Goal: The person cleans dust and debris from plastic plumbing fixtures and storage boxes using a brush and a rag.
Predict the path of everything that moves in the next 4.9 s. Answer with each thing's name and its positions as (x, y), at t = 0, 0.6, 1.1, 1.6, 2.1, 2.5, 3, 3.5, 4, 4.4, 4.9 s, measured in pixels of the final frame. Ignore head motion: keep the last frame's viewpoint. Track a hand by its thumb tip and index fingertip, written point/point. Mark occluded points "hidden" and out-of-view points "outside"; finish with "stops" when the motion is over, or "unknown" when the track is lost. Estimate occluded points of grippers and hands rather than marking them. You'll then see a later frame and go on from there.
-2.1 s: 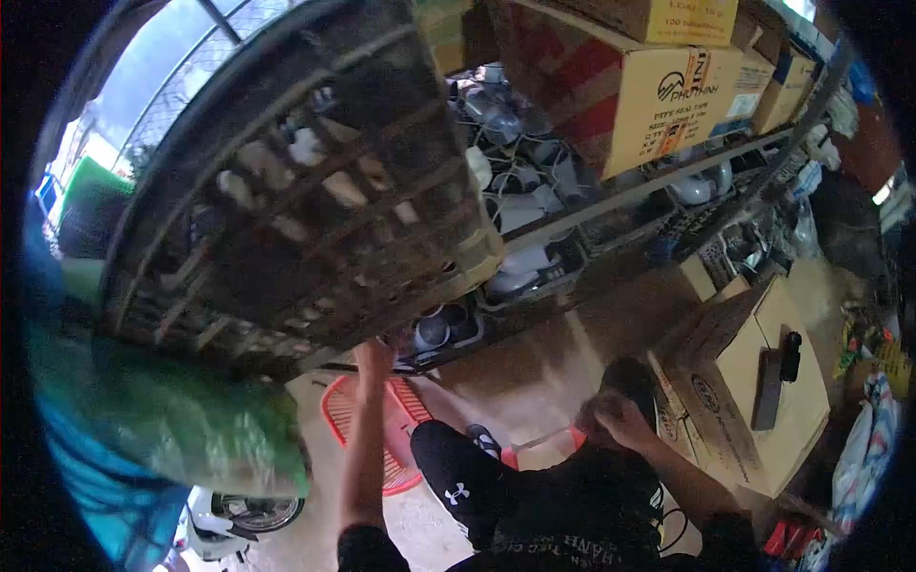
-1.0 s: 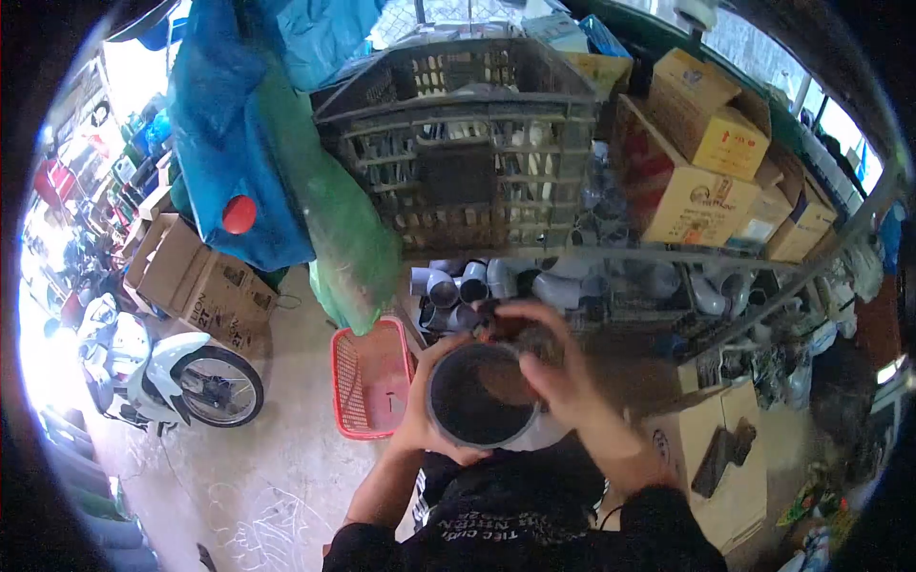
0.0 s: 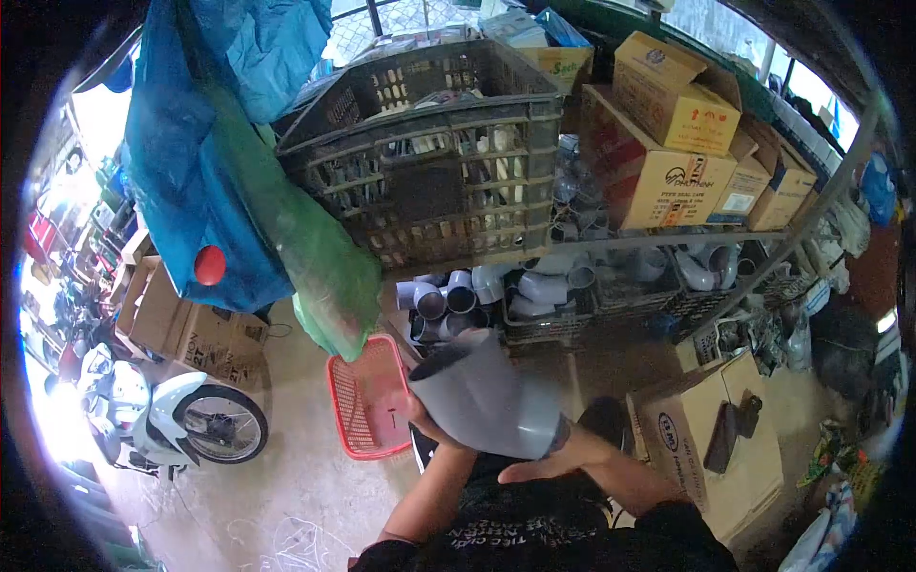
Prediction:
large gray PVC elbow fitting: (484, 400) (475, 392) (467, 388) (503, 413) (487, 390) (493, 399) (506, 384) (483, 384) (518, 418) (537, 430) (536, 418)
dark patterned rag: (561, 433) (562, 416) (590, 383) (540, 431) (539, 441) (567, 428) (572, 368) (554, 374) (596, 439) (589, 425) (579, 404)
left hand: (399, 390)/(459, 340) (389, 396)/(437, 345) (459, 445)/(411, 333) (521, 455)/(519, 360) (450, 402)/(457, 359) (461, 423)/(461, 345) (528, 451)/(465, 340) (508, 428)/(437, 355) (533, 466)/(469, 387) (504, 456)/(496, 384) (512, 450)/(494, 377)
right hand: (502, 462)/(496, 434) (498, 454)/(497, 412) (558, 410)/(570, 362) (527, 472)/(523, 444) (512, 465)/(507, 425) (530, 471)/(531, 402) (542, 394)/(547, 356) (531, 403)/(526, 357) (588, 396)/(547, 394) (535, 438)/(514, 416) (534, 447)/(520, 414)

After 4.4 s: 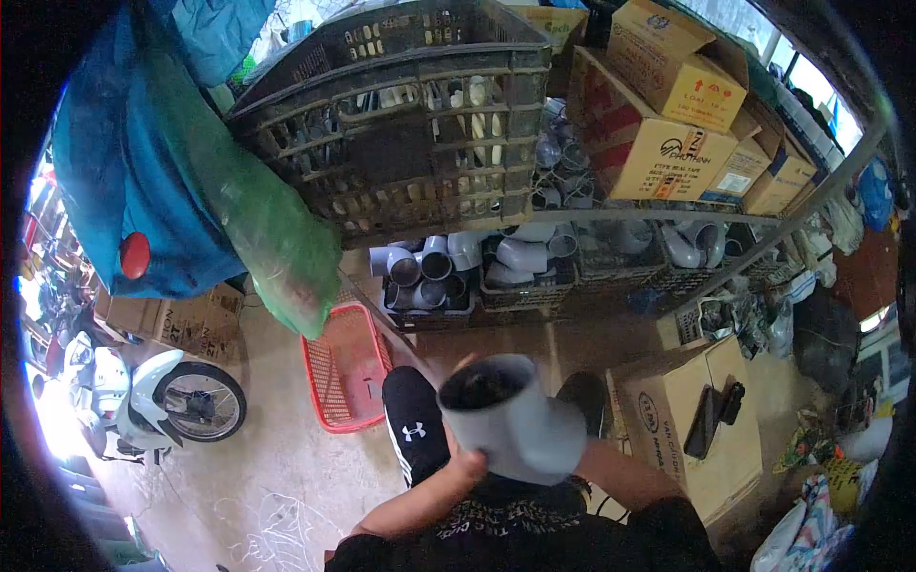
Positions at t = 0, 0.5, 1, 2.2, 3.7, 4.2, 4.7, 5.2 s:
large gray PVC elbow fitting: (511, 420) (509, 408) (498, 385) (501, 388) hidden hidden hidden hidden
dark patterned rag: (568, 417) (557, 396) (545, 371) (565, 434) (600, 415) (597, 398) (590, 410) (614, 385)
left hand: (473, 452)/(467, 366) (482, 446)/(465, 358) (496, 404)/(465, 331) (470, 416)/(453, 340) (398, 244)/(412, 252) (408, 243)/(415, 250) (410, 256)/(409, 261) (476, 351)/(480, 332)
right hand: (509, 427)/(487, 399) (509, 434)/(494, 397) (529, 393)/(535, 325) (533, 409)/(520, 390) (610, 400)/(608, 394) (610, 396)/(607, 395) (595, 396)/(596, 396) (630, 356)/(620, 351)

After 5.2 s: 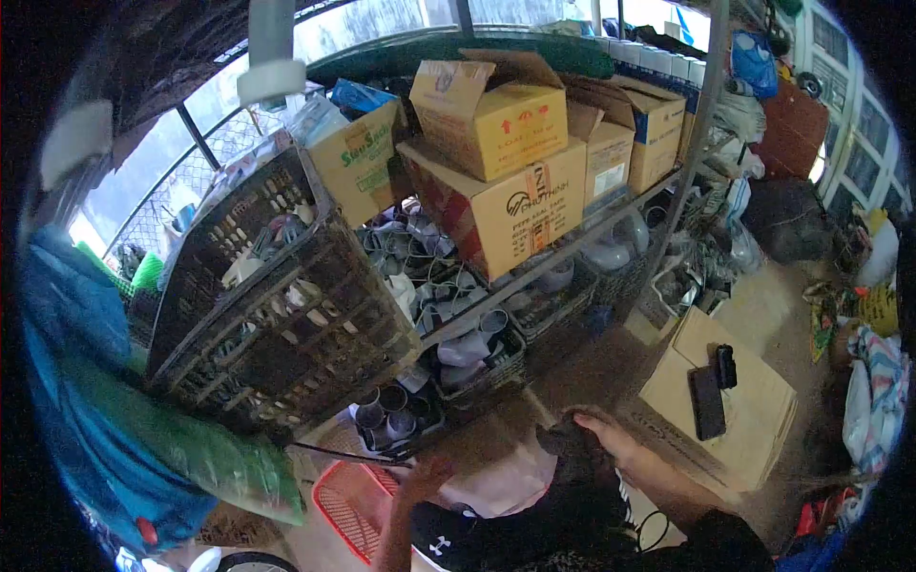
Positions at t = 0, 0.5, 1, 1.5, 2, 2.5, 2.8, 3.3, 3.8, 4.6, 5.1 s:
dark patterned rag: (577, 448) (633, 457) (636, 437) (581, 476) (562, 445) (562, 399) (573, 320) (519, 253) (522, 311) (563, 415) (524, 385)
small yellow cardboard box: (494, 119) (498, 121) (487, 139) (512, 350) (488, 352) (480, 293) (530, 188) (505, 133) (492, 124) stops
white slotted plastic foot valve: hidden hidden hidden hidden hidden hidden hidden hidden hidden (201, 234) (280, 336)
left hand: (450, 467)/(446, 449) (489, 97)/(430, 86) (420, 109)/(422, 123) (441, 428)/(429, 400) (443, 451)/(440, 437) (438, 397)/(430, 380) (469, 261)/(427, 194) (485, 236)/(453, 166) (249, 277)/(242, 261) (207, 236)/(185, 225) (274, 385)/(258, 284)
right hand: (577, 416)/(569, 414) (648, 427)/(636, 421) (644, 403)/(630, 399) (597, 392)/(560, 390) (559, 391)/(542, 382) (569, 321)/(538, 311) (587, 218)/(553, 221) (529, 172)/(536, 172) (527, 269)/(529, 278) (556, 350)/(555, 366) (545, 338)/(523, 301)

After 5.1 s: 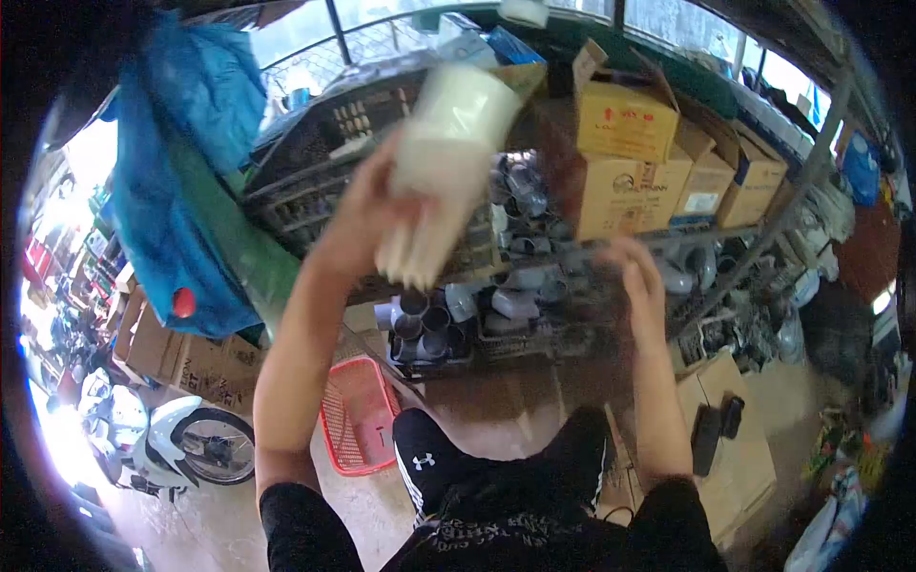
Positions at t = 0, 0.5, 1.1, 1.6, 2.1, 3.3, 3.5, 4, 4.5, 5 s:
dark patterned rag: (590, 307) (525, 373) (529, 406) (509, 404) (509, 403) (527, 458) (494, 376) (468, 366) (482, 392) (497, 370)
white slotted plastic foot valve: (444, 172) (512, 309) (502, 349) (486, 353) (480, 353) (431, 344) (462, 350) (450, 348) (449, 356) (465, 356)
left hand: (428, 199)/(435, 133) (500, 352)/(483, 277) (485, 403)/(488, 320) (451, 372)/(437, 319) (454, 383)/(435, 339) (404, 337)/(412, 317) (440, 355)/(434, 333) (416, 353)/(443, 332) (425, 360)/(427, 335) (467, 373)/(445, 344)
right hand: (622, 270)/(612, 244) (528, 303)/(540, 268) (513, 363)/(525, 308) (524, 337)/(530, 317) (520, 339)/(520, 326) (502, 394)/(501, 370) (504, 366)/(516, 329) (452, 375)/(475, 308) (472, 379)/(482, 331) (472, 369)/(499, 315)

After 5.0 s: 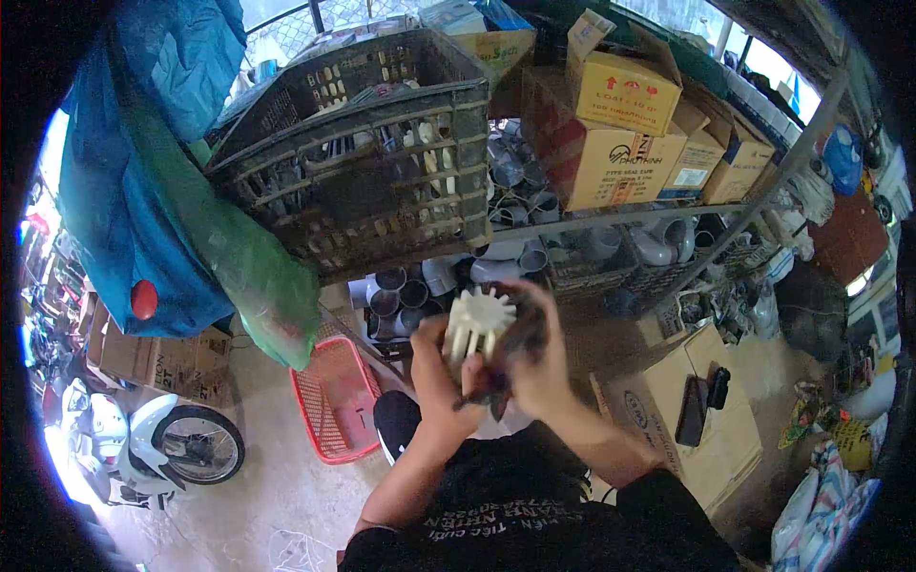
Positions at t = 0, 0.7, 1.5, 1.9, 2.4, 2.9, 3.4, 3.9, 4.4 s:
dark patterned rag: (515, 350) (547, 340) (514, 332) (523, 326) (524, 332) (565, 311) (549, 311) (515, 343) (547, 290)
white slotted plastic foot valve: (477, 336) (501, 352) (488, 341) (497, 342) (501, 343) (515, 337) (511, 333) (486, 319) (501, 332)
left hand: (481, 355)/(451, 324) (521, 412)/(477, 315) (516, 391)/(450, 310) (518, 392)/(462, 308) (524, 399)/(467, 314) (522, 393)/(470, 321) (527, 391)/(473, 318) (509, 376)/(450, 307) (506, 381)/(460, 318)
right hand: (489, 351)/(513, 290) (530, 322)/(542, 290) (504, 313)/(516, 279) (529, 289)/(533, 285) (515, 316)/(521, 272) (554, 296)/(556, 275) (517, 317)/(543, 274) (519, 374)/(510, 313) (537, 310)/(544, 272)

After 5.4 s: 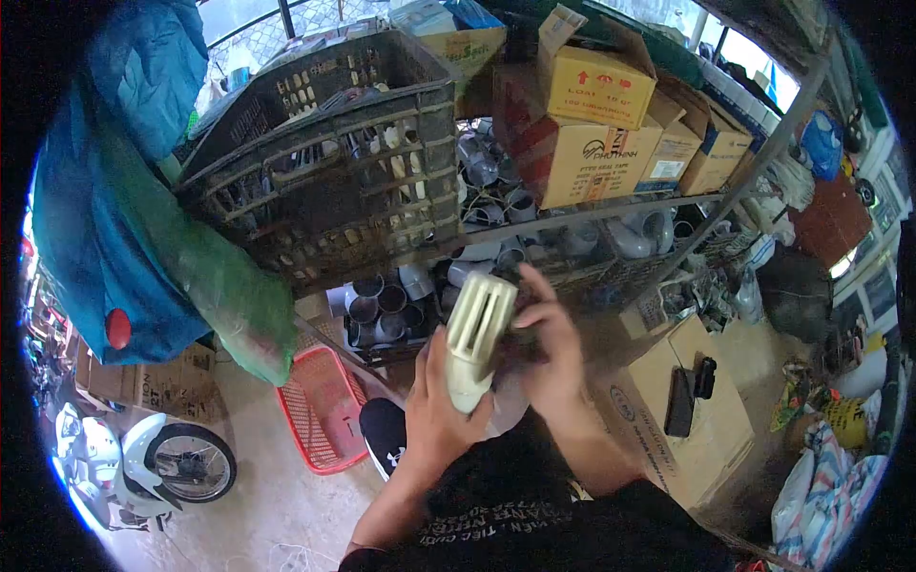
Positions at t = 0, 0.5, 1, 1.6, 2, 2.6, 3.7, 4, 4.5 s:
dark patterned rag: (518, 340) (524, 344) (516, 357) (544, 350) (520, 387) (528, 373) (516, 377) (537, 366) (531, 383)
white slotted plastic foot valve: (477, 340) (479, 359) (461, 348) (481, 359) (457, 356) (461, 353) (459, 347) (476, 355) (476, 357)
left hand: (484, 393)/(440, 332) (505, 420)/(452, 335) (500, 405)/(431, 328) (507, 410)/(438, 338) (502, 416)/(418, 342) (486, 400)/(415, 336) (481, 396)/(423, 330) (485, 407)/(436, 339) (488, 407)/(437, 338)
right hand: (532, 323)/(528, 296) (505, 361)/(518, 283) (497, 349)/(512, 316) (522, 340)/(542, 312) (487, 392)/(513, 364) (499, 361)/(510, 347) (496, 375)/(501, 343) (522, 327)/(527, 311) (508, 372)/(513, 356)

